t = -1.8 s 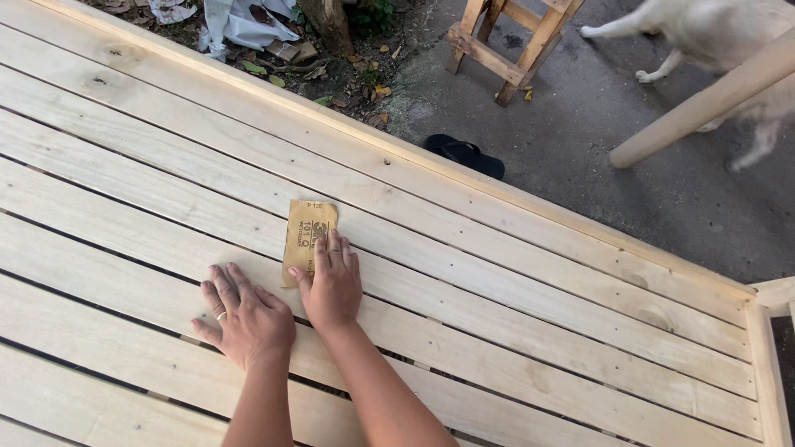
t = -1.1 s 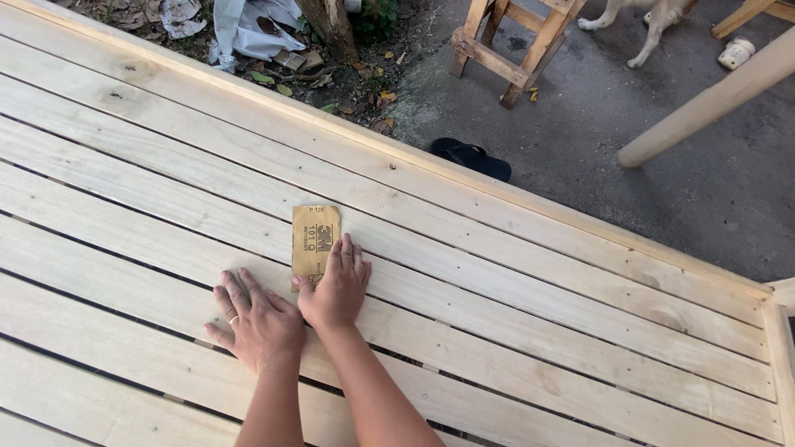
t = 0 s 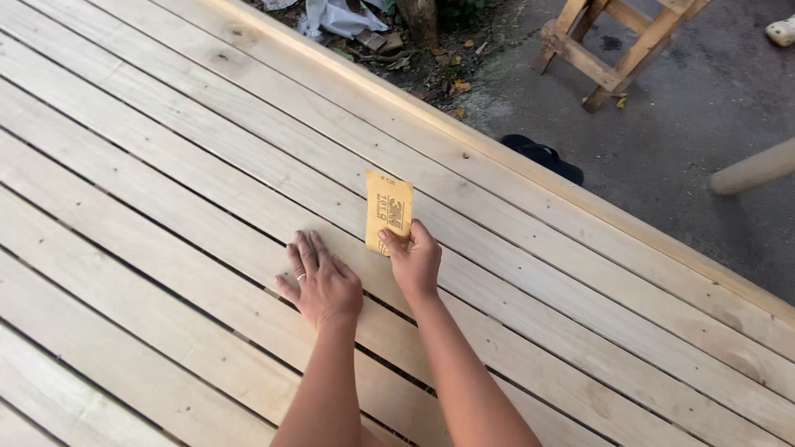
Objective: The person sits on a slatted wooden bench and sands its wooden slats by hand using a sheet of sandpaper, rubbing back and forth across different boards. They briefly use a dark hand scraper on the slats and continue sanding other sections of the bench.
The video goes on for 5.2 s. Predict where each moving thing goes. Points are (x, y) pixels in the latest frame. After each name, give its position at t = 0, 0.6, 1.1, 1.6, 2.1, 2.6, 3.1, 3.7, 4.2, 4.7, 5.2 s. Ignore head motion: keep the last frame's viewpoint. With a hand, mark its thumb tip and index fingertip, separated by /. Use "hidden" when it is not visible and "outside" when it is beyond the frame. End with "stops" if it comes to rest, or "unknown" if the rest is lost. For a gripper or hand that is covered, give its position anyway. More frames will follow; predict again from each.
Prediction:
sandpaper sheet with tan back and dark grit side: (389, 215) (414, 231) (397, 239) (384, 234) (397, 230) (429, 237) (424, 218) (398, 210) (391, 207) (407, 212) (424, 220)
left hand: (334, 257)/(310, 232) (347, 253)/(324, 228) (357, 258)/(333, 231) (362, 257)/(338, 232) (364, 251)/(339, 225) (366, 246)/(340, 220) (366, 244)/(339, 218) (367, 239)/(342, 214) stops
right hand: (382, 232)/(392, 233) (415, 243)/(428, 244) (416, 249)/(428, 249) (405, 243)/(415, 241) (414, 239)/(423, 234) (429, 245)/(439, 240) (422, 239)/(432, 222) (401, 222)/(417, 221) (407, 222)/(417, 218) (418, 223)/(428, 219) (429, 230)/(436, 219)

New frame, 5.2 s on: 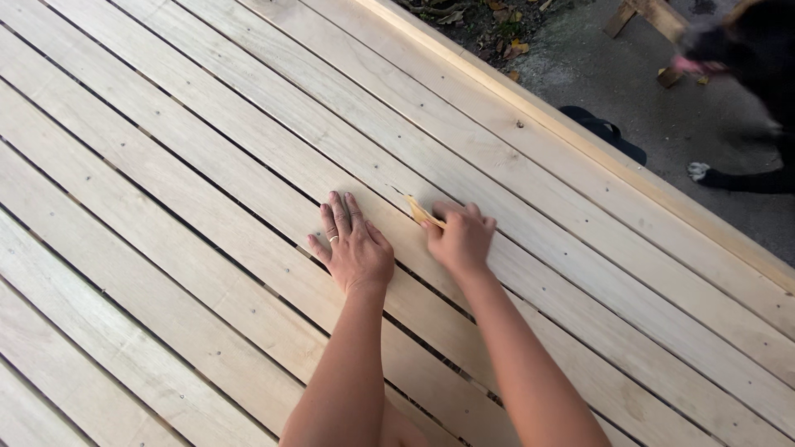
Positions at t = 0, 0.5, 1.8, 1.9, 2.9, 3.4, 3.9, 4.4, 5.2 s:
sandpaper sheet with tan back and dark grit side: (421, 212) (415, 213) (426, 219) (413, 214) (421, 218) (485, 249) (605, 337) (451, 249) (531, 312)
left hand: (367, 223)/(345, 195) (364, 224)/(342, 194) (364, 225)/(343, 196) (364, 225)/(343, 195) (363, 226)/(342, 196) (361, 235)/(340, 204) (564, 342)/(542, 272) (448, 271)/(455, 241) (525, 329)/(540, 296)
right hand: (425, 223)/(433, 213) (424, 223)/(430, 217) (422, 225)/(438, 221) (417, 222)/(433, 219) (426, 228)/(438, 227) (483, 254)/(500, 255) (602, 359)/(598, 351) (655, 417)/(683, 399) outside

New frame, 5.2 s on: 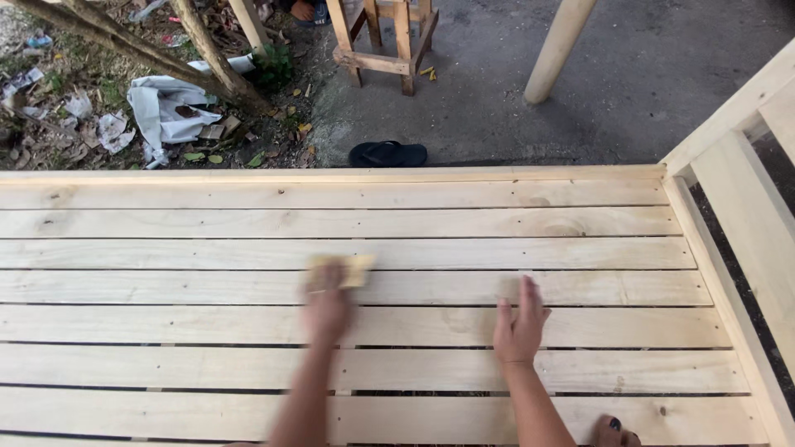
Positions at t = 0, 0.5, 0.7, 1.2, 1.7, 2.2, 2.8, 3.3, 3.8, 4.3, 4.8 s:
sandpaper sheet with tan back and dark grit side: (338, 272) (510, 276) (476, 267) (380, 283) (334, 285) (501, 294) (510, 283) (517, 279) (412, 297) (435, 289) (464, 297)
left hand: (342, 286)/(336, 257) (505, 292)/(510, 260) (471, 285)/(479, 258) (383, 304)/(381, 270) (340, 305)/(338, 273) (500, 323)/(503, 291) (510, 308)/(513, 276) (521, 301)/(524, 271) (419, 321)/(418, 285) (440, 308)/(446, 279) (456, 319)/(457, 287)
right hand: (502, 298)/(525, 275) (510, 302)/(539, 281) (514, 298)/(546, 281) (500, 294)/(525, 273) (503, 302)/(522, 282) (525, 317)/(548, 298) (531, 316)/(550, 303) (531, 321)/(551, 304) (514, 319)/(534, 301) (512, 318)/(540, 298) (502, 313)/(528, 292)

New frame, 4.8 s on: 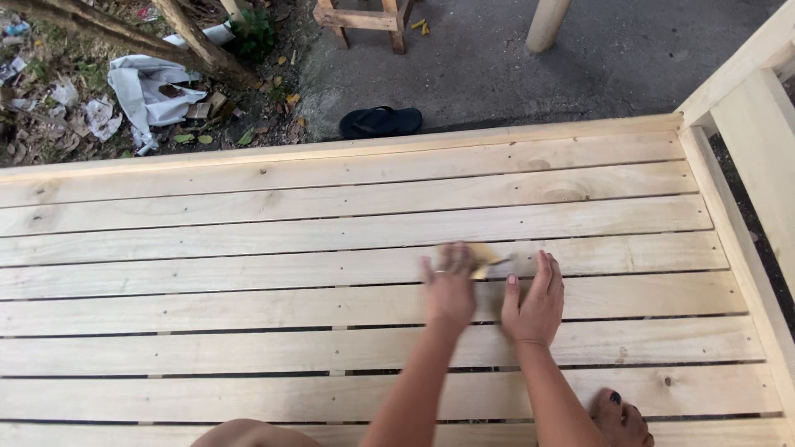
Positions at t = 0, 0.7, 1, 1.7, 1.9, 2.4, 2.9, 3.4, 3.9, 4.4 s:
sandpaper sheet with tan back and dark grit side: (472, 261) (519, 260) (351, 274) (343, 269) (328, 272) (392, 265) (457, 261) (282, 262) (477, 258) (450, 278)
left hand: (464, 284)/(464, 250) (510, 292)/(514, 264) (358, 295)/(348, 268) (353, 297)/(339, 270) (344, 295)/(326, 267) (393, 292)/(385, 260) (458, 289)/(452, 253) (291, 281)/(284, 256) (471, 286)/(474, 252) (449, 307)/(443, 265)
right hand: (513, 277)/(542, 252) (535, 284)/(565, 262) (520, 281)/(553, 256) (518, 273)/(543, 250) (502, 271)/(535, 247) (510, 273)/(525, 251) (510, 273)/(531, 252) (508, 273)/(526, 254) (515, 275)/(540, 253) (522, 285)/(549, 264)

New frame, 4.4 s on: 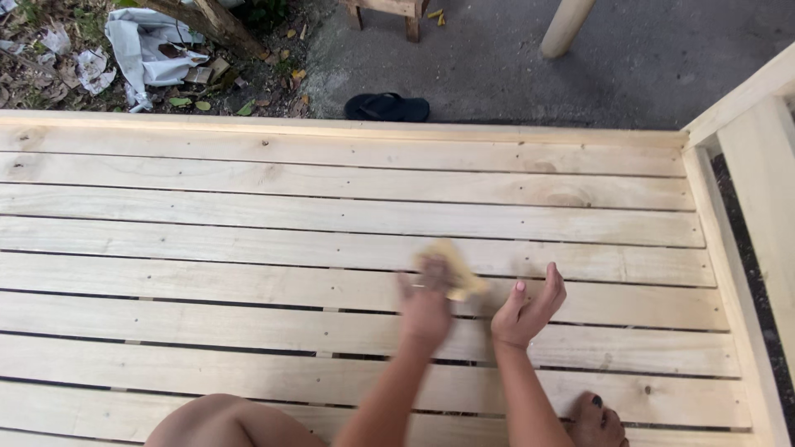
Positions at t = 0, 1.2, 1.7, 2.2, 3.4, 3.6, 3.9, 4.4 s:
sandpaper sheet with tan back and dark grit side: (448, 269) (416, 217) (374, 203) (417, 225) (408, 220) (455, 252) (449, 238) (405, 201)
left hand: (443, 299)/(442, 256) (406, 240)/(414, 204) (374, 224)/(372, 192) (367, 245)/(351, 207) (349, 244)/(334, 215) stops
right hand: (521, 282)/(549, 265) (509, 270)/(540, 250) (502, 266)/(530, 247) (479, 272)/(509, 247) (381, 255)/(392, 213) (433, 274)/(469, 225) (428, 266)/(453, 235) (392, 230)/(415, 193)

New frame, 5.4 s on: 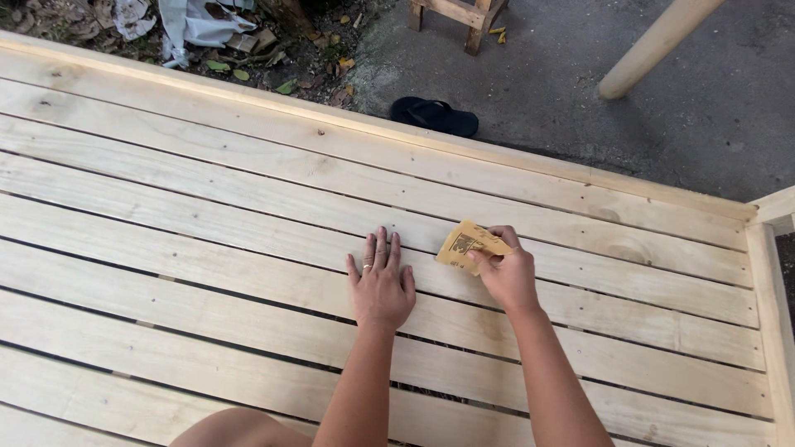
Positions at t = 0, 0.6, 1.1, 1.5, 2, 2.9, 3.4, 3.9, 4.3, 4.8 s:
sandpaper sheet with tan back and dark grit side: (473, 246) (440, 283) (443, 260) (445, 270) (433, 255) (423, 257) (413, 254) (409, 251) (435, 262) (429, 260)
left hand: (406, 269)/(393, 234) (407, 267)/(393, 231) (404, 272)/(392, 232) (405, 265)/(392, 230) (401, 268)/(391, 233) (394, 266)/(378, 232) (394, 274)/(378, 237) (397, 279)/(377, 237) (393, 266)/(361, 235) (393, 266)/(361, 236)
right hand: (474, 253)/(488, 239) (460, 270)/(452, 258) (460, 250)/(462, 246) (465, 259)/(459, 251) (455, 253)/(449, 247) (438, 248)/(431, 244) (429, 246)/(425, 241) (424, 251)/(420, 244) (452, 258)/(448, 251) (443, 258)/(441, 251)

